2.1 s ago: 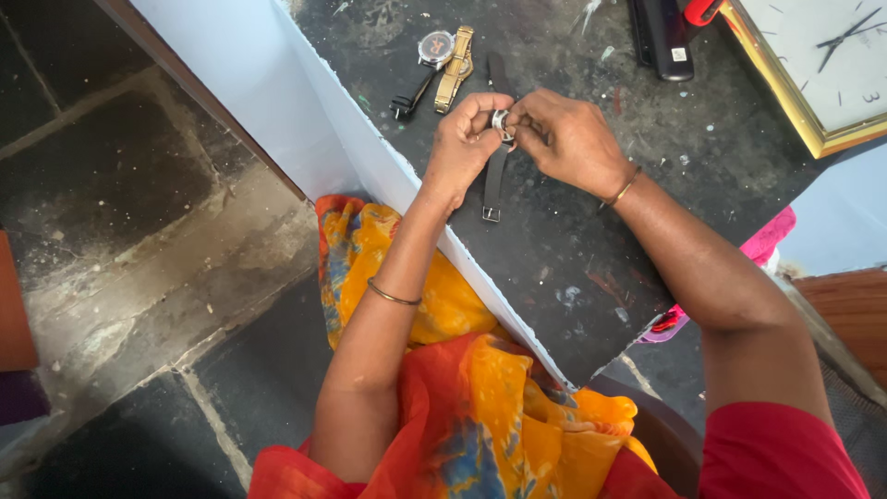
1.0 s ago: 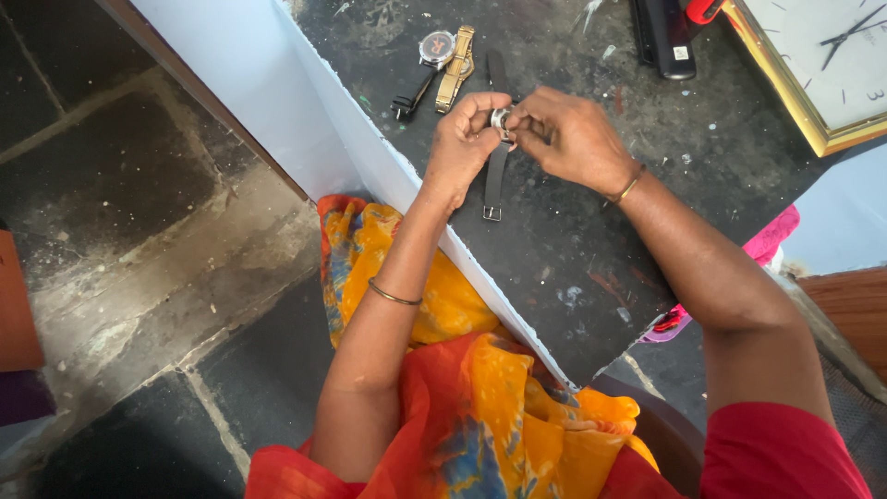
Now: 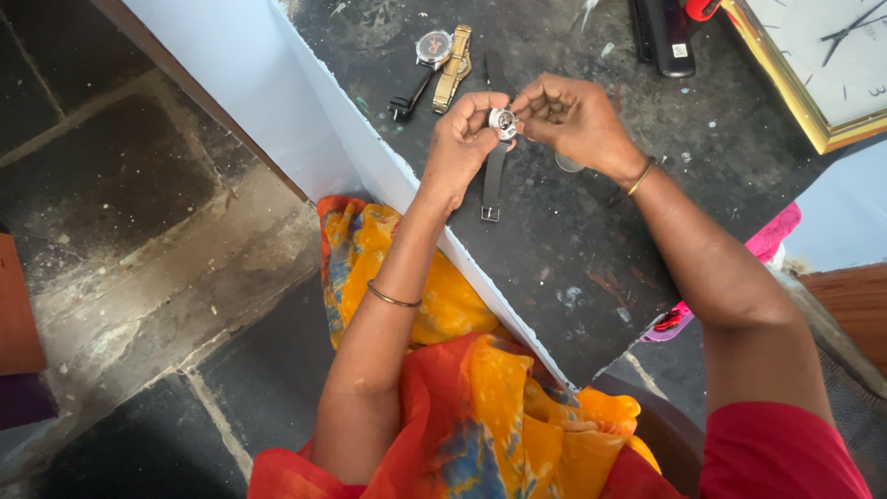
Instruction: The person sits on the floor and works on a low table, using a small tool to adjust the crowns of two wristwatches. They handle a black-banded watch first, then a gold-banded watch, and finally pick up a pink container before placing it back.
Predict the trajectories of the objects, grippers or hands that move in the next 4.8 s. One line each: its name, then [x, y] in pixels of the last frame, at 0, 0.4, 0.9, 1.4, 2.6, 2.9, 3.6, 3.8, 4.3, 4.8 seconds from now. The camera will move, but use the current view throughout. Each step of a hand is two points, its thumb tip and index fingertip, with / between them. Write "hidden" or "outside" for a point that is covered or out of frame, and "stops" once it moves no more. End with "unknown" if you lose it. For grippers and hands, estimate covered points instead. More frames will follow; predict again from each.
left hand: [500, 129]/[504, 99] [500, 129]/[505, 101] [500, 129]/[506, 98] [497, 130]/[505, 98] [498, 132]/[500, 98] [492, 131]/[494, 94] [488, 124]/[485, 92] stops
right hand: [521, 126]/[517, 110] [521, 126]/[517, 117] [518, 130]/[513, 122] [516, 124]/[512, 121] [517, 124]/[513, 120] [520, 131]/[503, 118] [523, 133]/[497, 114] [521, 125]/[501, 109] [523, 125]/[510, 118] [528, 119]/[514, 110]

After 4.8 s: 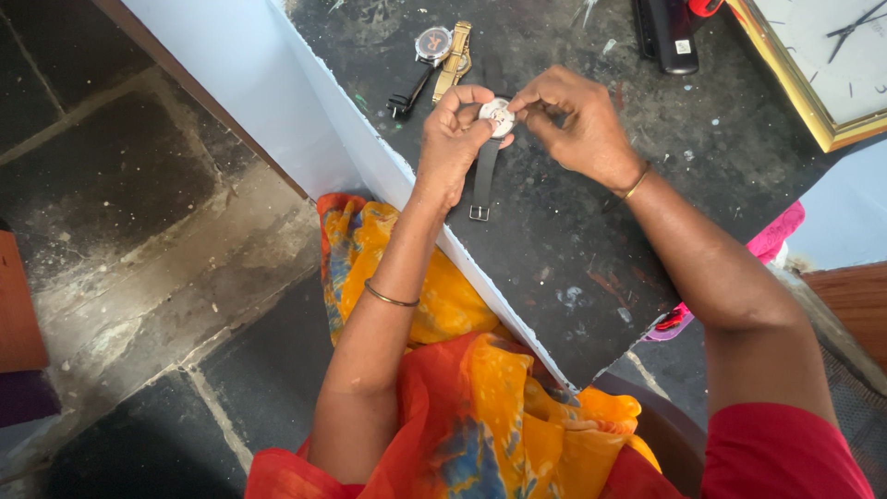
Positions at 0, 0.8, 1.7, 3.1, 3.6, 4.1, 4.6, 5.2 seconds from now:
left hand: [493, 121]/[490, 96] [494, 119]/[489, 99] [499, 122]/[498, 96] stops
right hand: [530, 116]/[516, 107] [527, 118]/[514, 109] [518, 122]/[514, 111] [519, 116]/[541, 67] [517, 119]/[539, 72] [518, 117]/[541, 78] [524, 118]/[543, 79] [515, 122]/[535, 83]

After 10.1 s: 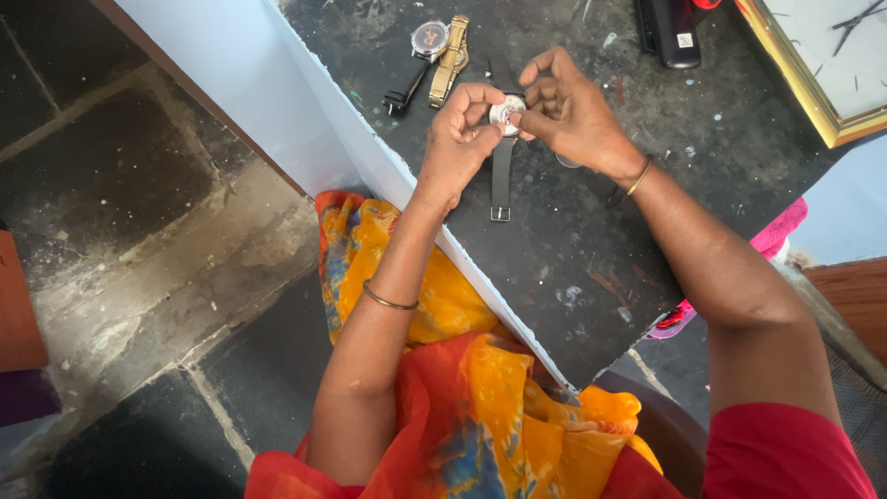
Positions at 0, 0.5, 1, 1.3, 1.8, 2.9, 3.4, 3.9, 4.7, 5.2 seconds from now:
right hand: [516, 118]/[527, 81] [521, 112]/[527, 84] [517, 120]/[520, 91] [515, 120]/[520, 90] [516, 118]/[521, 89] [509, 125]/[521, 85] [509, 123]/[519, 89] [508, 124]/[516, 91] stops

